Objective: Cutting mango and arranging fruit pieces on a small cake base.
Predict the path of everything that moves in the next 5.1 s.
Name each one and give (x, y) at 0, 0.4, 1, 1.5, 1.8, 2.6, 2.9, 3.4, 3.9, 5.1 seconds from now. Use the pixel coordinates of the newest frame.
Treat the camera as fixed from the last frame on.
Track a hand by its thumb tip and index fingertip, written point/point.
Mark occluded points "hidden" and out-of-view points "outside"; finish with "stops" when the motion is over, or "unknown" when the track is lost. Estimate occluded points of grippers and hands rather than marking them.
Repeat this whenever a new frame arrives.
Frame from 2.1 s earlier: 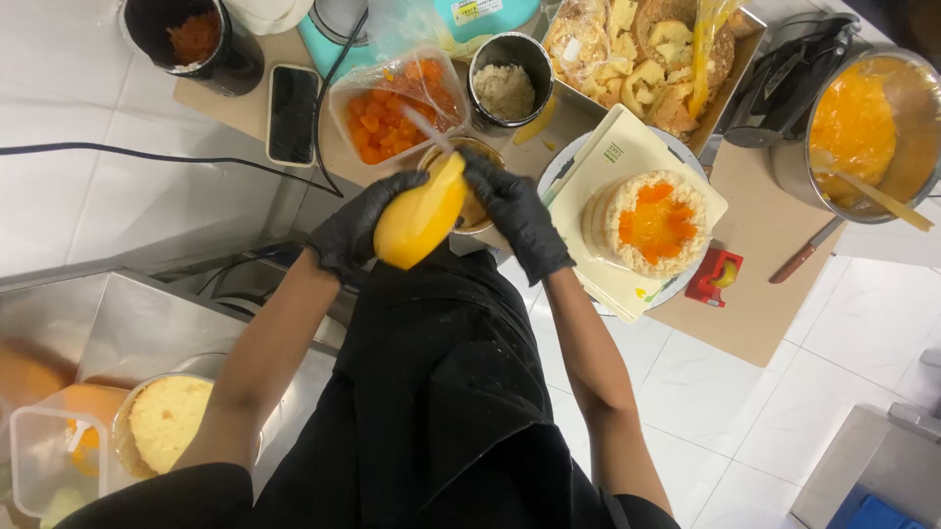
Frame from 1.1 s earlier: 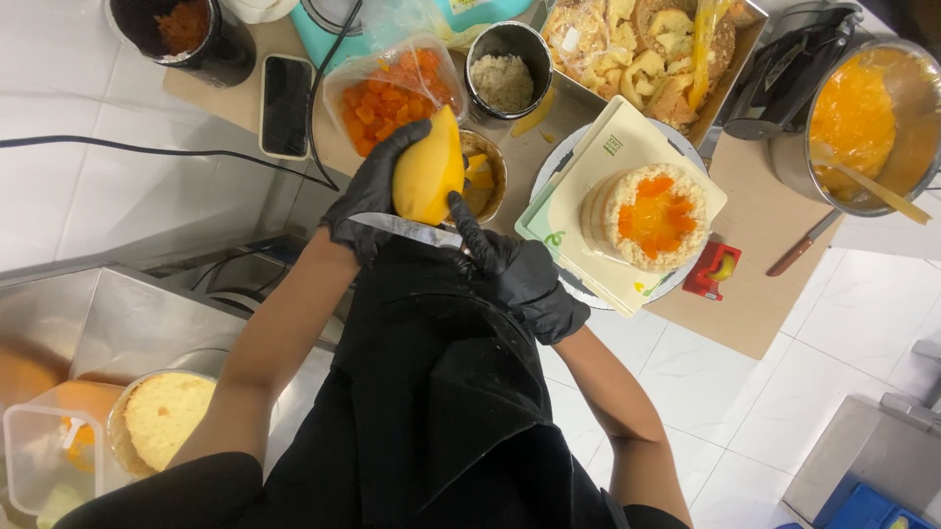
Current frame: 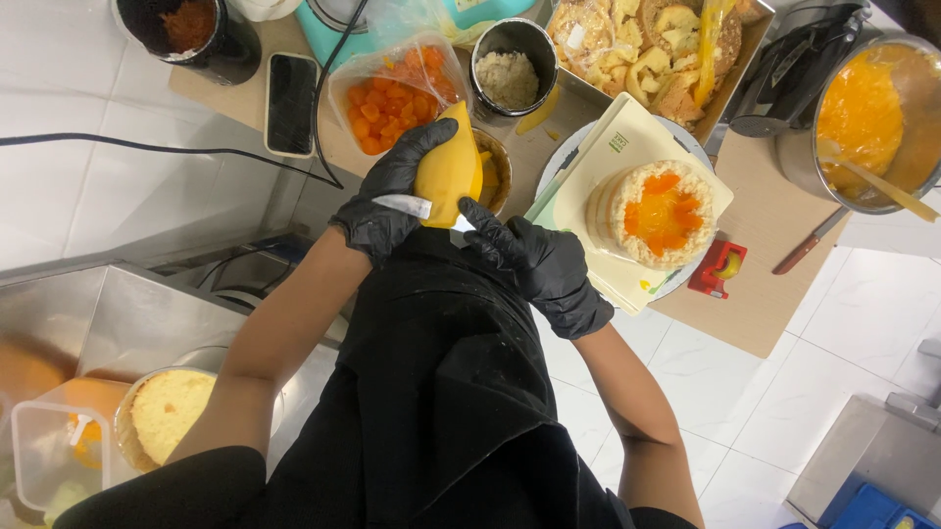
large peeled mango: (448, 166) (452, 184) (446, 199) (439, 213) (429, 221) (415, 226) (395, 185) (465, 161) (481, 174) (475, 189)
wooden-handled paring knife: (448, 217) (447, 203) (444, 191) (442, 174) (446, 155) (480, 171) (475, 190) (462, 240) (464, 244) (488, 246)
left hand: (441, 128)/(451, 122) (454, 148)/(464, 136) (452, 165)/(463, 133) (438, 171)/(457, 165) (429, 172)/(451, 179) (410, 188)/(433, 186) (395, 161)/(427, 165) (439, 119)/(490, 123) (451, 139)/(477, 139) (442, 152)/(474, 150)
right hand: (471, 255)/(468, 200) (480, 243)/(481, 185) (485, 232)/(476, 181) (478, 215)/(469, 176) (490, 189)/(462, 190) (499, 183)/(492, 210) (488, 198)/(472, 208) (493, 275)/(500, 232) (500, 278)/(507, 244) (505, 274)/(515, 240)

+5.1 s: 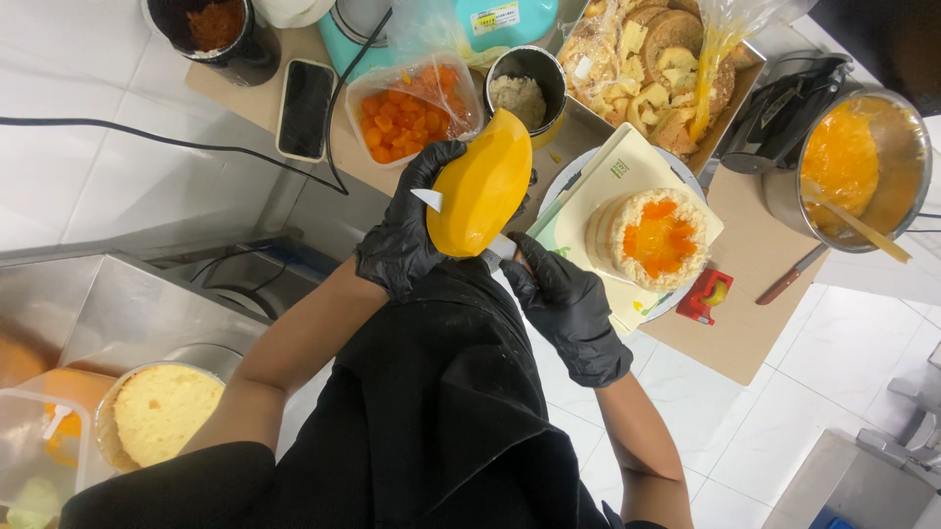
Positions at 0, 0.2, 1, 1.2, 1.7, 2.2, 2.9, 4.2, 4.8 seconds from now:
large peeled mango: (481, 185) (476, 163) (509, 198) (509, 204) (495, 195) (498, 193) (503, 194) (476, 155) (451, 122)
wooden-handled paring knife: (491, 241) (450, 293) (519, 225) (511, 223) (494, 218) (510, 209) (492, 232) (551, 153) (547, 186)
small mango chunk: hidden hidden hidden hidden hidden hidden hidden (502, 202) (507, 224)
left hand: (451, 146)/(482, 147) (453, 141)/(478, 140) (493, 154)/(519, 165) (490, 162)/(510, 166) (474, 150)/(506, 158) (472, 152)/(499, 155) (484, 157)/(509, 157) (445, 149)/(469, 131) (431, 91)/(458, 92)
right hand: (506, 270)/(518, 237) (501, 327)/(499, 282) (559, 291)/(542, 291) (550, 285)/(536, 290) (530, 270)/(523, 278) (551, 274)/(540, 278) (533, 286)/(537, 285) (480, 204)/(513, 171) (513, 225)/(514, 201)

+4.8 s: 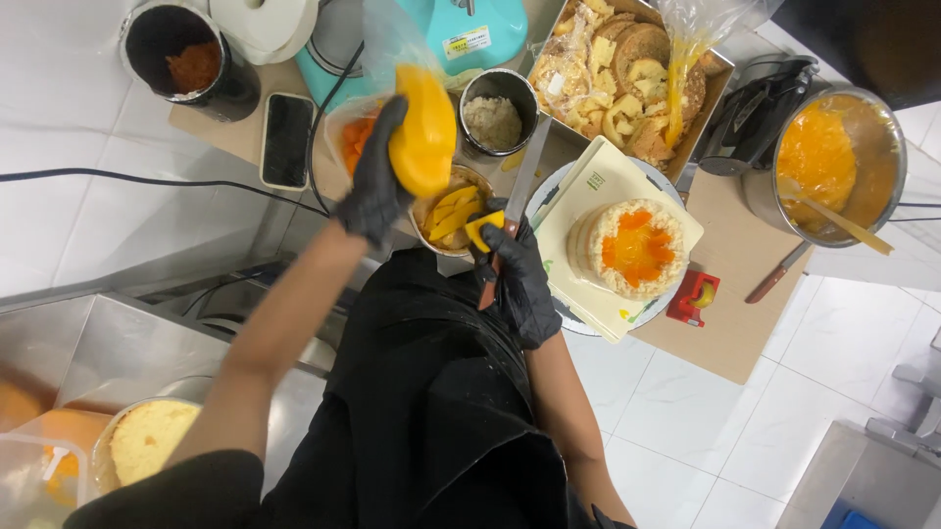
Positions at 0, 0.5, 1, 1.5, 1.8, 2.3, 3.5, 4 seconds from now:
large peeled mango: (422, 131) (547, 34) (530, 70) (546, 58) stops
wooden-handled paring knife: (522, 188) (513, 215) (546, 199) (576, 166) (569, 161) (586, 233) (545, 241) (539, 260)
small mango chunk: (485, 229) (463, 257) (482, 244) (533, 205) (529, 203) (511, 237) (511, 262) (514, 263)
left hand: (397, 102)/(427, 100) (561, 10)/(568, 27) (544, 71)/(535, 50) (554, 165)/(572, 198) (529, 175)/(557, 198) (524, 209)/(551, 231) (527, 229)/(546, 253) (533, 220)/(551, 251)
right hand: (490, 229)/(491, 206) (478, 267)/(474, 235) (494, 259)/(494, 223) (538, 218)/(549, 191) (532, 223)/(561, 174) (575, 288)/(589, 249) (552, 289)/(566, 244) (553, 306)/(588, 252)

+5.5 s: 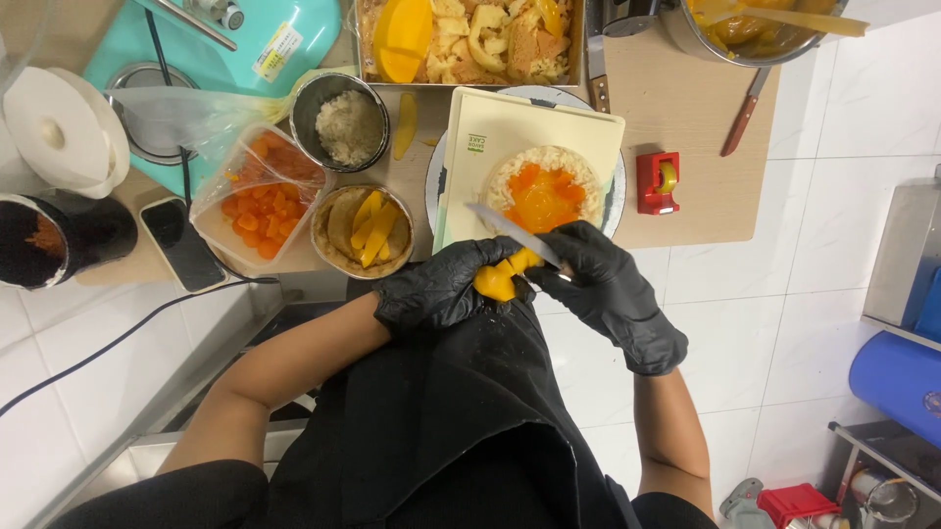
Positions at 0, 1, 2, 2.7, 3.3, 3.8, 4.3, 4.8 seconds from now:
wooden-handled paring knife: (522, 238) (525, 155) (521, 240) (578, 171) (559, 187) (541, 169) (545, 172) (517, 229)
small mango chunk: (497, 281) (438, 228) (500, 286) (455, 229) (419, 213) (411, 207) (426, 223) (488, 265)
mango cube: (526, 259) hidden (551, 182) stops
mango cube: hidden hidden (530, 265) (580, 207) hidden hidden hidden (577, 211)
left hand: (505, 241)/(529, 253) (440, 182)/(481, 180) (519, 262)/(533, 268) (466, 198)/(503, 188) (432, 180)/(468, 157) (423, 169)/(463, 146) (433, 198)/(475, 174) (508, 257)/(529, 248)
right hand: (533, 279)/(535, 242) (546, 185)/(556, 170) (530, 291)/(530, 244) (572, 220)/(585, 201) (576, 221)/(581, 202) (558, 209)/(572, 191) (564, 209)/(575, 193) (523, 272)/(520, 232)

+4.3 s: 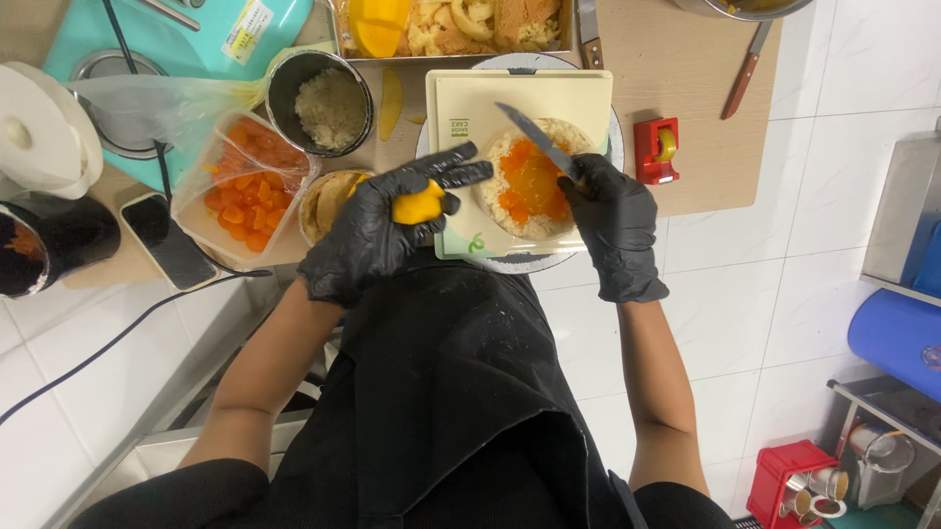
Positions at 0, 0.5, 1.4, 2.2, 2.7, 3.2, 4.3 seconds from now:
wooden-handled paring knife: (541, 143) (514, 205) (530, 185) (522, 182) (485, 211) (488, 210) (511, 220)
small mango chunk: (418, 204) (486, 245) (418, 199) (357, 166) (480, 190) (488, 201) (501, 237)
left hand: (423, 177)/(466, 149) (506, 235)/(528, 225) (432, 176)/(459, 156) (350, 162)/(381, 102) (471, 198)/(507, 141) (474, 209)/(499, 166) (495, 232)/(507, 229)
right hand: (563, 181)/(573, 164) (522, 250)/(517, 208) (549, 215)/(554, 185) (542, 214)/(549, 181) (522, 251)/(524, 188) (513, 252)/(518, 191) (521, 252)/(522, 213)

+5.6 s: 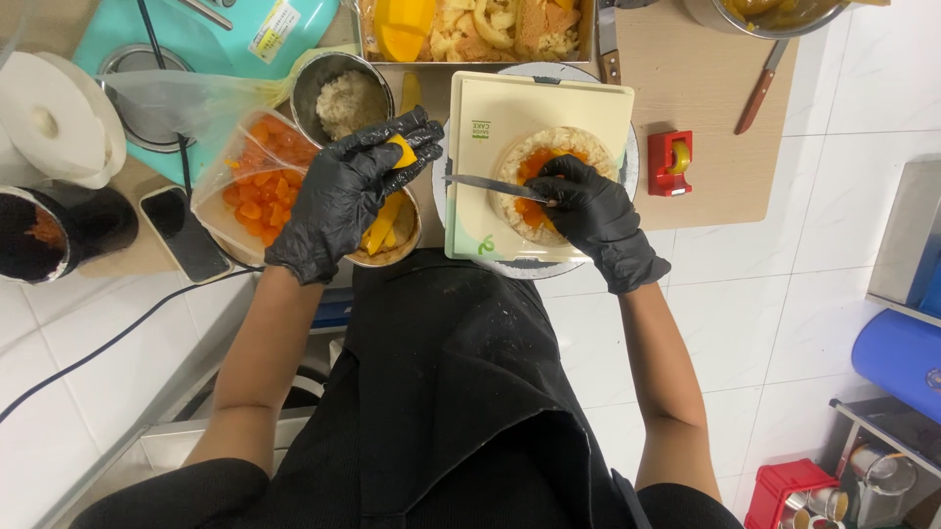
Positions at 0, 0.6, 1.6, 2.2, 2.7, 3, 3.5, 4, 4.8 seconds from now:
wooden-handled paring knife: (503, 188) (496, 182) (690, 215) hidden hidden hidden hidden hidden hidden
small mango chunk: (401, 150) (374, 135) (379, 28) (395, 125) (387, 226) (401, 186) (393, 11) outside hidden
left hand: (397, 146)/(415, 119) (363, 130)/(385, 102) (389, 44)/(400, 13) (407, 144)/(415, 104) (393, 239)/(401, 209) (400, 191)/(414, 161) (395, 20)/outside (394, 11)/outside (401, 73)/(385, 48)
right hand: (541, 209)/(533, 183) (534, 204)/(529, 181) (659, 241)/(664, 231) (633, 207)/(618, 199) (629, 188)/(611, 169) (627, 184)/(612, 165) (616, 188)/(613, 170) (612, 204)/(606, 192) (629, 202)/(609, 183)

